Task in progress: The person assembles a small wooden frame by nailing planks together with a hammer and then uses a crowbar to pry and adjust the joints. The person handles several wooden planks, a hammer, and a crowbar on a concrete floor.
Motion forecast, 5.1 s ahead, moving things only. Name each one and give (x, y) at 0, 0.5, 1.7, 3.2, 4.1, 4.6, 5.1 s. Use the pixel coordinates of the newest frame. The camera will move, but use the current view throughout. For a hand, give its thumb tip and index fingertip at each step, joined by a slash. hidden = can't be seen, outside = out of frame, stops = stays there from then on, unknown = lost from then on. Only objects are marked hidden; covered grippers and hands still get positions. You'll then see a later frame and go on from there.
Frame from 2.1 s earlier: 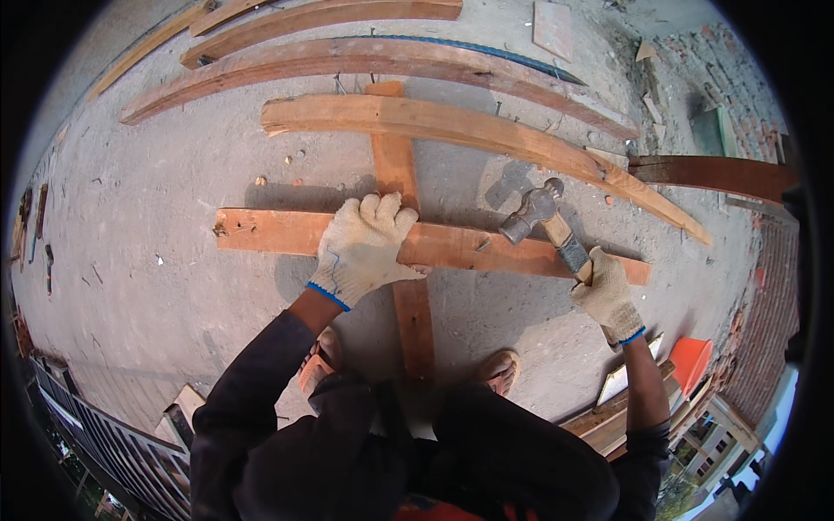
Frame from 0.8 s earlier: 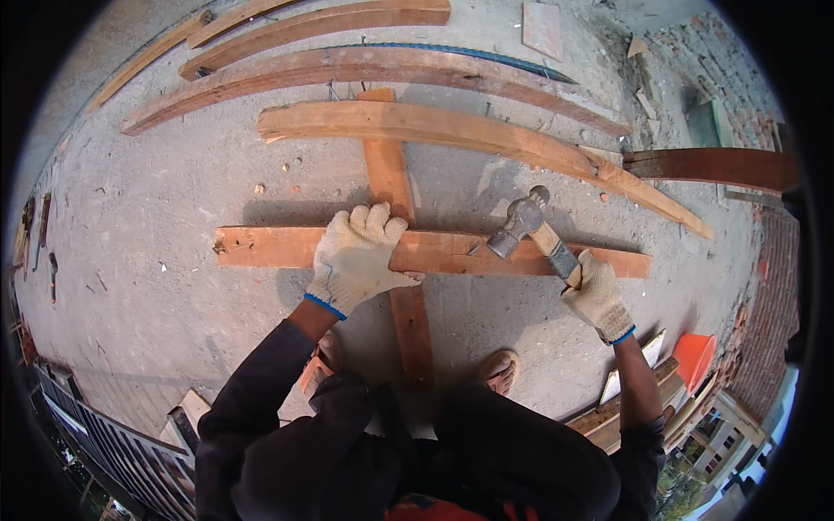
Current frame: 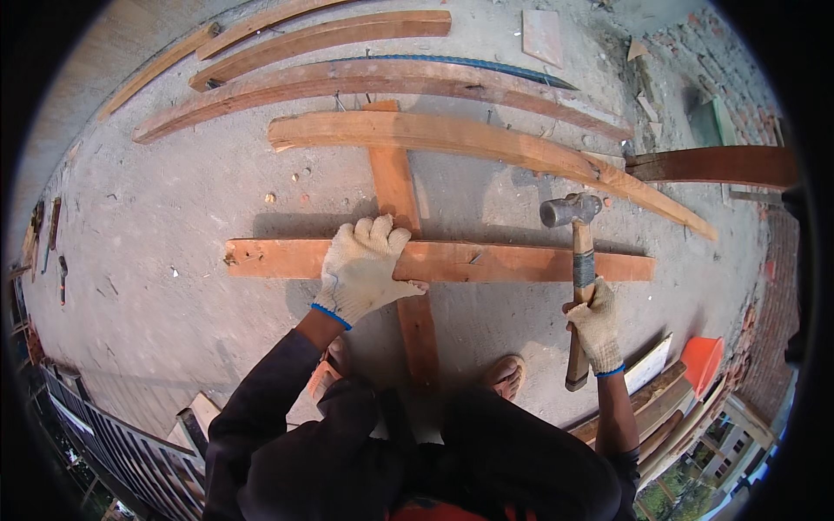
ball-peen hammer with taped wooden handle: (582, 257) (556, 325) (512, 304) (520, 316) (501, 313) (504, 316) (536, 324)
short reddish wooden plank with nails: (440, 260) (437, 239) (453, 227) (464, 225) (464, 227) (461, 227) (449, 227)
left hand: (418, 290)/(401, 233) (379, 251)/(363, 211) (429, 271)/(433, 205) (456, 240)/(433, 218) (455, 236)/(434, 215) (453, 241)/(433, 218) (429, 234)/(412, 205)
right hand: (566, 310)/(578, 298) (530, 367)/(548, 356) (501, 338)/(524, 313) (496, 338)/(520, 310) (488, 342)/(503, 328) (481, 344)/(494, 334) (503, 346)/(515, 337)

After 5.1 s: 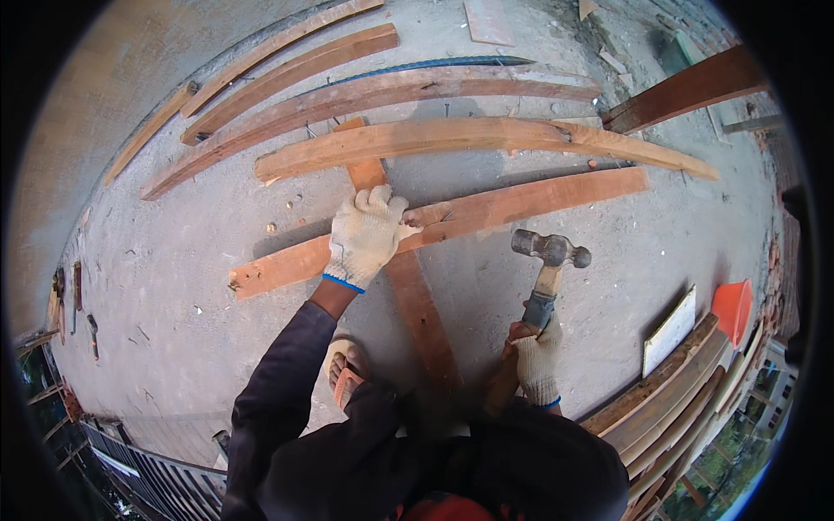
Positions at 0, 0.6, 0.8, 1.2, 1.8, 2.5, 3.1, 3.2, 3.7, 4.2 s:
ball-peen hammer with taped wooden handle: (542, 300) (553, 228) (546, 225) (530, 239) (592, 187) (521, 243) (546, 223) (585, 178) (582, 192) (577, 169)
short reddish wooden plank with nails: (437, 221) (433, 224) (430, 227) (426, 232) (423, 233) (423, 235) (418, 239) stops
left hand: (418, 231)/(398, 208) (416, 259)/(397, 208) (415, 259)/(397, 208) (414, 263)/(398, 212) (415, 262)/(399, 214) (409, 270)/(395, 219) (410, 271)/(395, 220) (411, 270)/(395, 221) (410, 270)/(394, 223) (410, 269)/(392, 228)
right hand: (513, 326)/(525, 316) (543, 252)/(534, 240) (541, 252)/(534, 237) (533, 270)/(531, 253) (581, 217)/(573, 204) (530, 276)/(529, 271) (548, 249)/(540, 244) (582, 201)/(568, 196) (571, 221)/(568, 213) (562, 201)/(560, 194)

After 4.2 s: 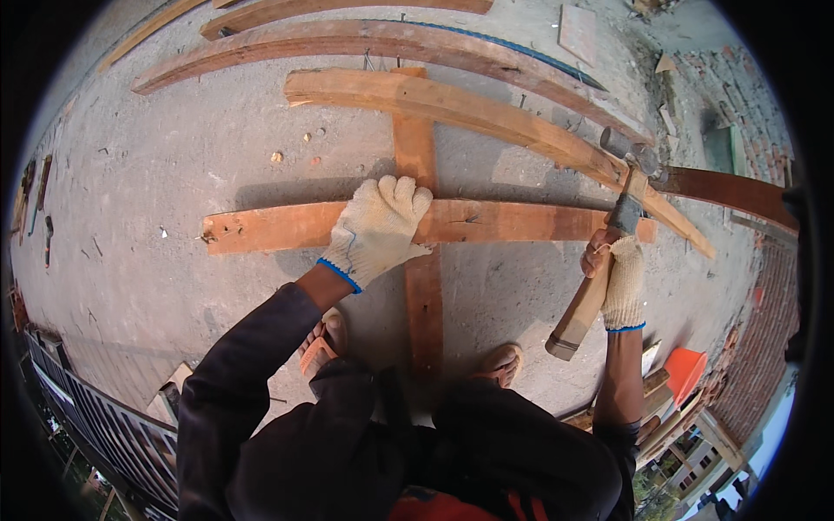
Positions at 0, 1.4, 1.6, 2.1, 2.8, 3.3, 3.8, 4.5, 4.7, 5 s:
ball-peen hammer with taped wooden handle: (624, 215) (708, 241) (702, 235) (753, 244) (549, 277) (589, 254) (666, 234) (556, 288) (595, 291) (550, 347)
short reddish wooden plank with nails: (435, 220) (451, 225) (449, 225) (448, 226) (446, 230) (446, 229) (444, 229) (434, 231) (437, 233) (449, 233)
left hand: (422, 248)/(419, 199) (439, 253)/(436, 201) (438, 252)/(436, 201) (436, 255)/(433, 206) (435, 256)/(433, 206) (436, 255)/(432, 206) (436, 256)/(431, 206) (441, 259)/(431, 213) (441, 253)/(431, 213) (445, 264)/(441, 203)
right hand: (602, 239)/(597, 228) (678, 271)/(672, 244) (656, 254)/(653, 233) (730, 264)/(709, 228) (569, 306)/(572, 285) (591, 287)/(590, 266) (611, 276)/(614, 242) (545, 327)/(548, 304) (568, 330)/(574, 309) (535, 372)/(541, 361)

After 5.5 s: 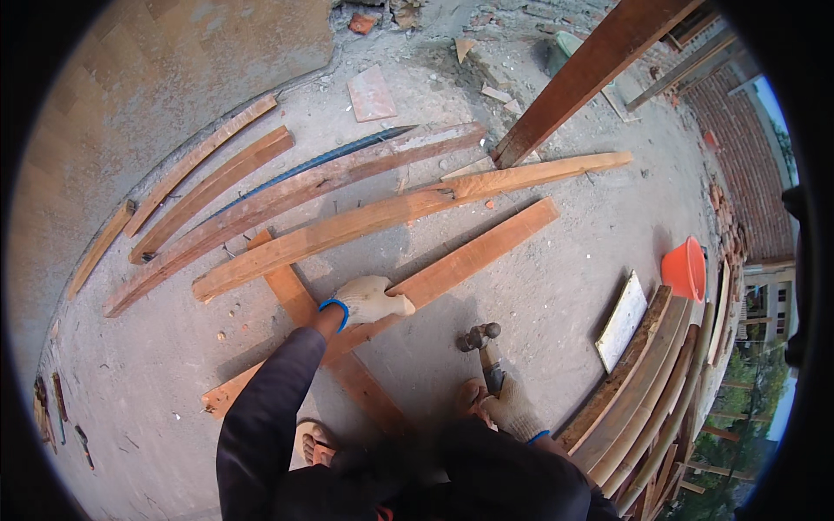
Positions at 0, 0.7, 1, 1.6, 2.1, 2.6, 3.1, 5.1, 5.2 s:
ball-peen hammer with taped wooden handle: (493, 371) (489, 369) (494, 368) (495, 367) (498, 367) (455, 362) (411, 356) (445, 236) (443, 243)
short reddish wooden plank with nails: (397, 301) (172, 236) hidden (239, 383) (252, 391) (250, 382) (255, 382) (260, 392) (260, 393)
left hand: (410, 315)/(384, 299) (171, 402)/(126, 346) unknown
right hand: (485, 403)/(494, 392) (484, 397)/(487, 388) (487, 393)/(489, 383) (491, 394)/(493, 385) (492, 397)/(495, 385) (469, 375)/(455, 347) (440, 348)/(418, 320) (426, 293)/(454, 253) (421, 300)/(441, 269)

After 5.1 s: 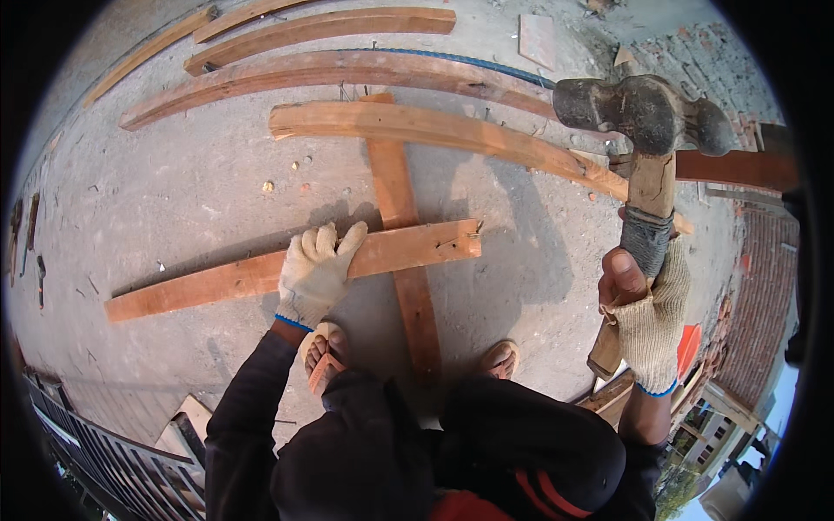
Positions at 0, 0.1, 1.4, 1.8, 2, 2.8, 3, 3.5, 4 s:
ball-peen hammer with taped wooden handle: (646, 221) (626, 222) (552, 244) (545, 269) (573, 270) (572, 349) (521, 281) (525, 264) (523, 261)
right hand: (621, 259)/(627, 235) (587, 258)/(599, 238) (579, 277)/(566, 237) (551, 289)/(549, 254) (563, 303)/(570, 268) (533, 346)/(545, 316) (526, 311)/(530, 284) (526, 293)/(532, 272) (527, 288)/(531, 271)

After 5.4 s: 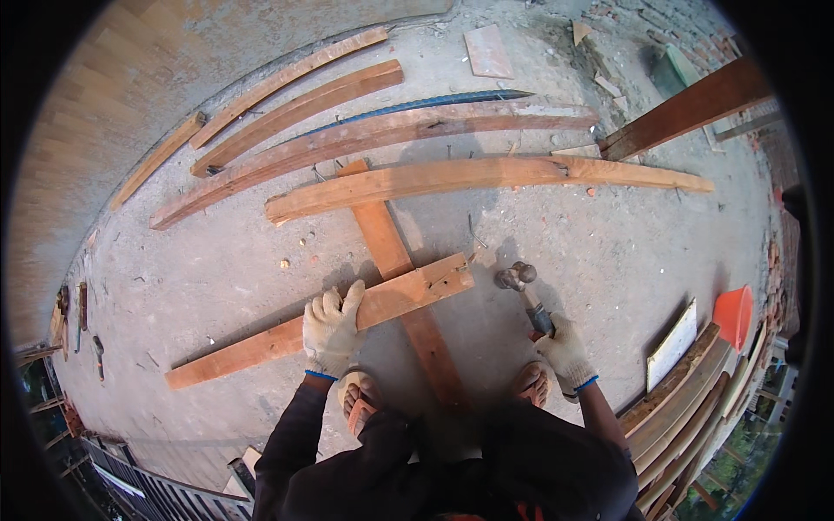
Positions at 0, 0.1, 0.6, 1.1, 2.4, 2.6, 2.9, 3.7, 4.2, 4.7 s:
ball-peen hammer with taped wooden handle: (537, 313) (545, 315) (554, 313) (551, 313) (550, 318) (550, 318) (550, 318) (550, 318) (550, 315) (592, 378)
short reddish wooden plank with nails: (317, 327) (316, 327) (314, 328) (297, 331) (284, 322) (271, 314) (346, 317) (411, 288) (417, 274) (421, 291)
left hand: (359, 317)/(358, 283) (358, 318)/(358, 284) (361, 317)/(358, 283) (364, 342)/(313, 332) (253, 333)/(256, 318) (261, 339)/(257, 312) (336, 334)/(327, 302) (345, 338)/(328, 294) (357, 329)/(337, 285) (370, 313)/(346, 265)
right hand: (533, 335)/(546, 331) (539, 337)/(553, 335) (536, 352)/(551, 333) (508, 370)/(515, 349) (511, 363)/(520, 344) (578, 320)/(556, 308) (618, 282)/(594, 267) (597, 273)/(597, 257) (546, 372)/(562, 357) (568, 431)/(579, 420)

